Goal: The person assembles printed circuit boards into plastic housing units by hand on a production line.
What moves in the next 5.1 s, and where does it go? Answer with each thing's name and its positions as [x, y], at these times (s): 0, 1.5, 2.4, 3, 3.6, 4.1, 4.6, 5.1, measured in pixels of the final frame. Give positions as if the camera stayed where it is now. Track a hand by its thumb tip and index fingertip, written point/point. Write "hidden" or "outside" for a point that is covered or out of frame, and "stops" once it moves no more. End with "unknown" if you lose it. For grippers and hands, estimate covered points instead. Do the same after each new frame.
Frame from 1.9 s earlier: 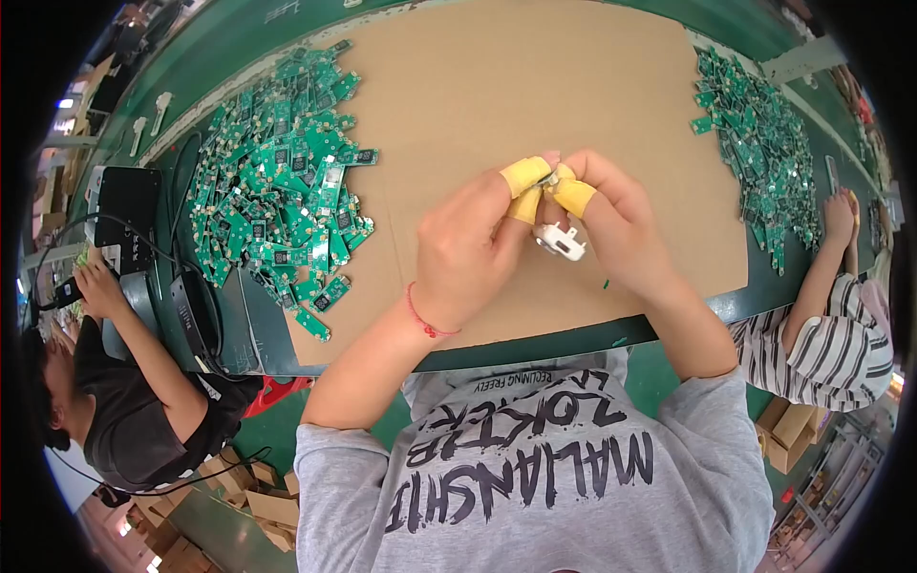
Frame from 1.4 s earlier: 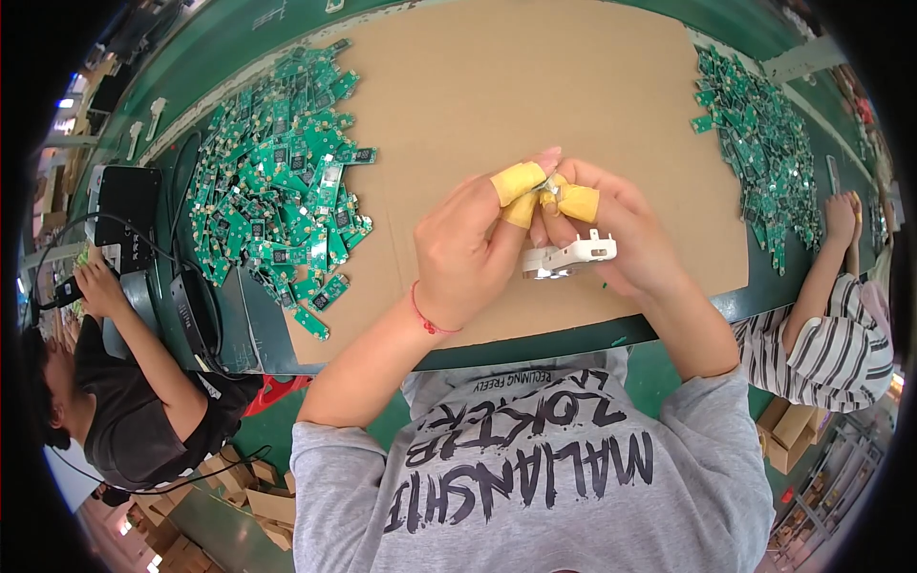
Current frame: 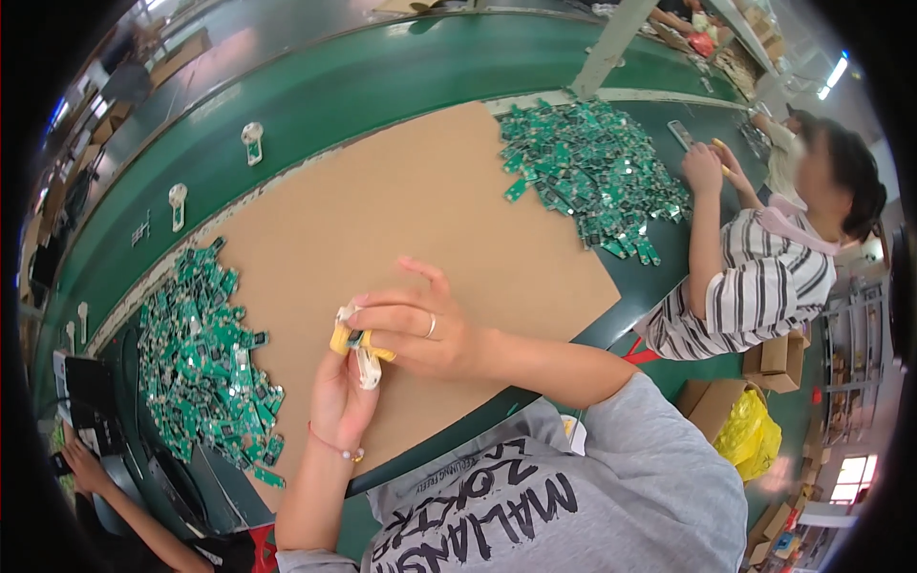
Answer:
white plastic fan housing: [362, 351] [339, 339] [350, 332] [356, 325] [253, 148] [204, 222] stops
green circuit board: [354, 338] [379, 346] [364, 358] [368, 354] [310, 135] [236, 185] stops
white plastic fan housing: hidden [556, 54] [556, 54] [556, 54] [556, 54] [556, 54] [537, 54] [505, 74]
left hand: [337, 332]/[354, 303] [366, 319]/[335, 274] [355, 319]/[328, 272] [358, 330]/[325, 284] [373, 313]/[345, 279] [357, 337]/[336, 301] [359, 356]/[343, 326] [383, 313]/[375, 282]
right hand: [379, 344]/[377, 347] [404, 319]/[389, 295] [395, 329]/[381, 310] [384, 338]/[384, 332] [339, 116]/[360, 130] [463, 67]/[472, 60] [545, 66]/[545, 51] [521, 75]/[516, 70]

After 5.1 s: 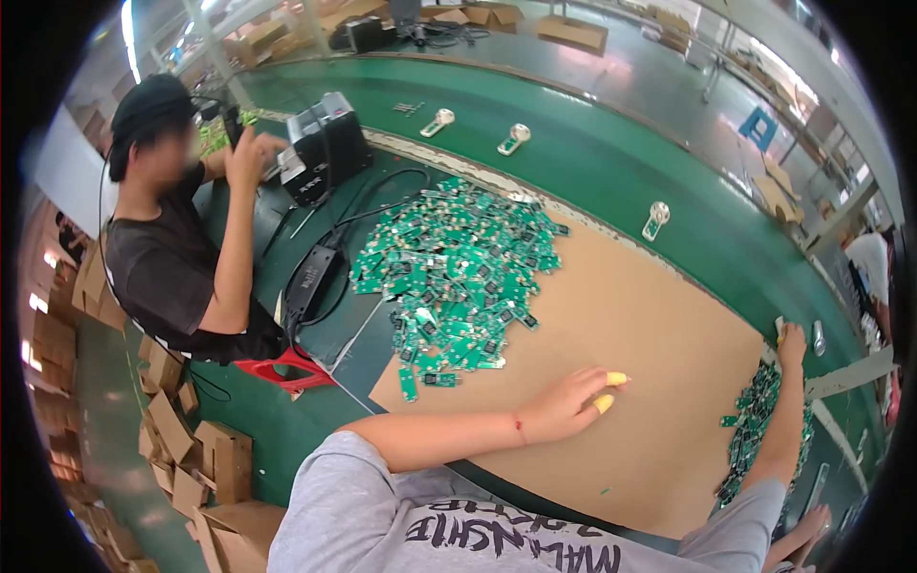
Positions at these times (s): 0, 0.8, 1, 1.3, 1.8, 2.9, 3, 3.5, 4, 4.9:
white plastic fan housing: [781, 329] [725, 308] [620, 407] [597, 449] [619, 462] [607, 460] [607, 460] [606, 457] [601, 459] [618, 429]
green circuit board: hidden hidden hidden hidden [619, 404] [623, 417] [624, 418] [617, 422] [609, 427] [651, 408]
left hand: [605, 403]/[623, 383] [600, 397]/[614, 384] [558, 336]/[569, 321] [534, 260]/[551, 256] [607, 404]/[630, 394] [599, 414]/[627, 404] [598, 416]/[627, 406] [588, 424]/[623, 416] [604, 431]/[616, 432] [609, 418]/[625, 370]
right hand: [784, 334]/[784, 327] [737, 305]/[737, 295] [636, 409]/[633, 401] [600, 437]/[597, 431] [615, 431]/[615, 420] [610, 438]/[622, 427] [612, 439]/[624, 428] [613, 433]/[628, 427] [609, 433]/[621, 438] [661, 419]/[659, 410]

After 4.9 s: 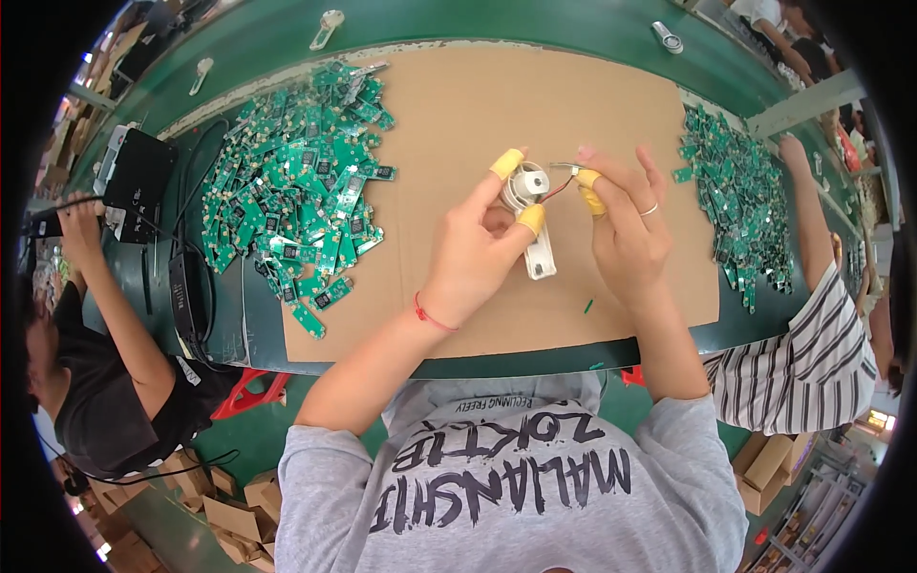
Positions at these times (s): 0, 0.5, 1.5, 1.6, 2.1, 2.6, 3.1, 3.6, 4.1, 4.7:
white plastic fan housing: [533, 215] [540, 212] [528, 205] [533, 203] [512, 191] outside [442, 12] stops
green circuit board: [567, 166] [557, 228] [535, 239] [539, 237] [523, 235] [487, 9] [443, 17] stops
white plastic fan housing: [666, 37] [666, 37] [666, 37] [666, 37] [666, 37] [666, 37] outside [496, 218] [516, 230] [549, 240]
green circuit board: hidden hidden hidden hidden hidden hidden hidden hidden [352, 185] [522, 169]
left hand: [538, 219]/[524, 156] [535, 216]/[529, 149] [521, 194]/[512, 143] [521, 190]/[517, 143] [522, 201]/[486, 143] [515, 217]/[493, 165] [507, 204]/[503, 168] [518, 180]/[518, 142] [349, 203]/[339, 187] [511, 183]/[516, 162]
right hand: [602, 190]/[592, 180] [599, 216]/[578, 203] [544, 224]/[546, 206] [548, 220]/[550, 193] [523, 215]/[511, 229] [490, 22]/[504, 28] [560, 37]/[560, 18] [534, 221]/[521, 196] [522, 227]/[519, 215] [547, 208]/[531, 209]

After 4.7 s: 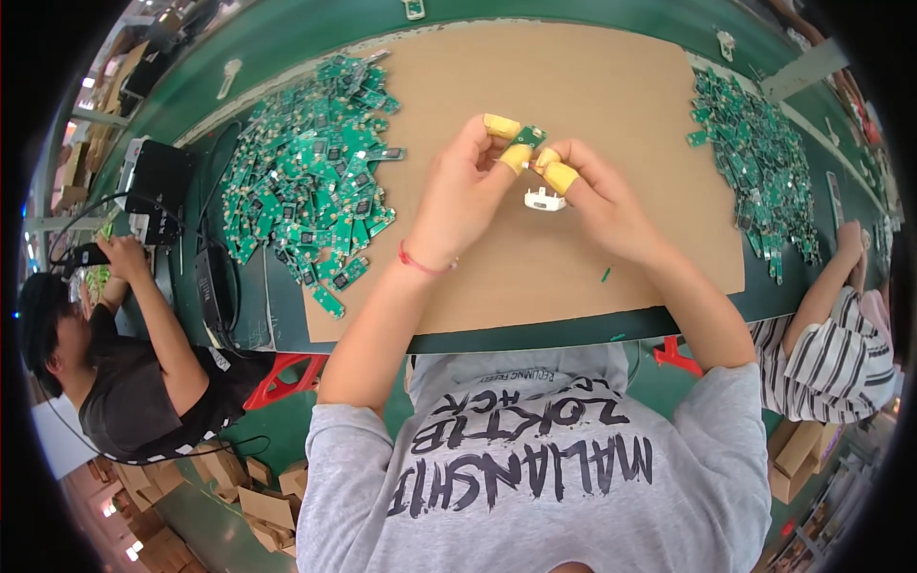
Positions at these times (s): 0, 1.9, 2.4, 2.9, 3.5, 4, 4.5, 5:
white plastic fan housing: [545, 199] [538, 183] [532, 171] [510, 148] [505, 144] [517, 141] outside outside
green circuit board: [527, 139] [541, 146] [552, 124] [541, 189] [532, 183] [537, 191] [453, 83] [374, 7]
left hand: [517, 154]/[520, 133] [530, 172]/[516, 139] [555, 188]/[544, 132] [529, 167]/[505, 100] [519, 154]/[507, 101] [524, 163]/[482, 116] [550, 157]/[523, 120] [538, 147]/[518, 110]
right hand: [555, 176]/[540, 178] [570, 171]/[570, 164] [581, 161]/[574, 144] [556, 190]/[552, 156] [551, 189]/[555, 151] [537, 169]/[531, 184] [525, 3]/[538, 8] [537, 64]/[544, 81]

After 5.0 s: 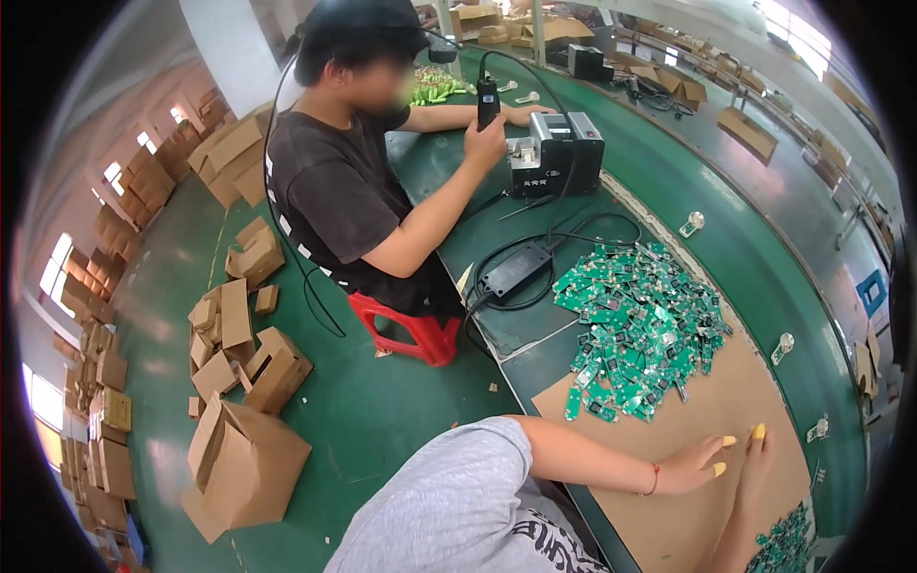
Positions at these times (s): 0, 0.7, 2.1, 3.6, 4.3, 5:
left hand: [717, 470]/[732, 442] [718, 485]/[732, 475] outside [670, 446]/[672, 455] outside/[572, 567] [479, 323]/[492, 320]
right hand: [760, 429]/[752, 439] [709, 481]/[705, 479] outside [725, 466]/[711, 468] [633, 535]/[614, 532] outside/[645, 572]

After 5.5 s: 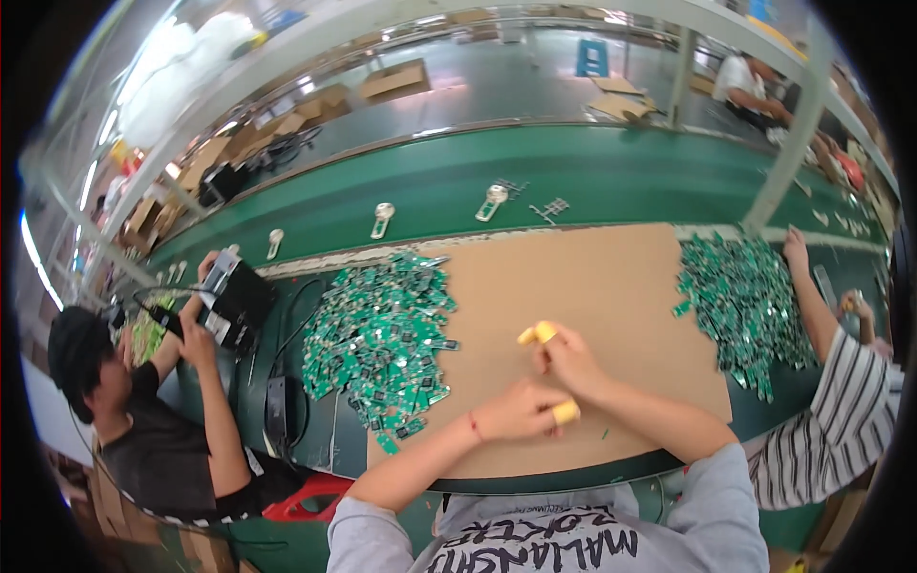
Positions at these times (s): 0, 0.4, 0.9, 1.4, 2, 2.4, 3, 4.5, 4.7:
white plastic fan housing: hidden hidden [794, 235] [794, 235] [794, 235] [794, 235] [794, 235] [580, 358] [541, 387]
left hand: [567, 412]/[569, 420] [558, 370]/[570, 384] [557, 381]/[570, 391] [556, 384]/[569, 394] [550, 393]/[560, 397] [550, 396]/[560, 398] [543, 402]/[552, 402] [553, 381]/[559, 363] [530, 396]/[532, 388]
right hand: [539, 329]/[522, 344] [543, 330]/[535, 334] [539, 344]/[533, 348] [538, 341]/[533, 346] [531, 347]/[526, 343] [533, 342]/[525, 340] [708, 243]/[703, 245] [610, 381]/[592, 354] [577, 397]/[557, 374]

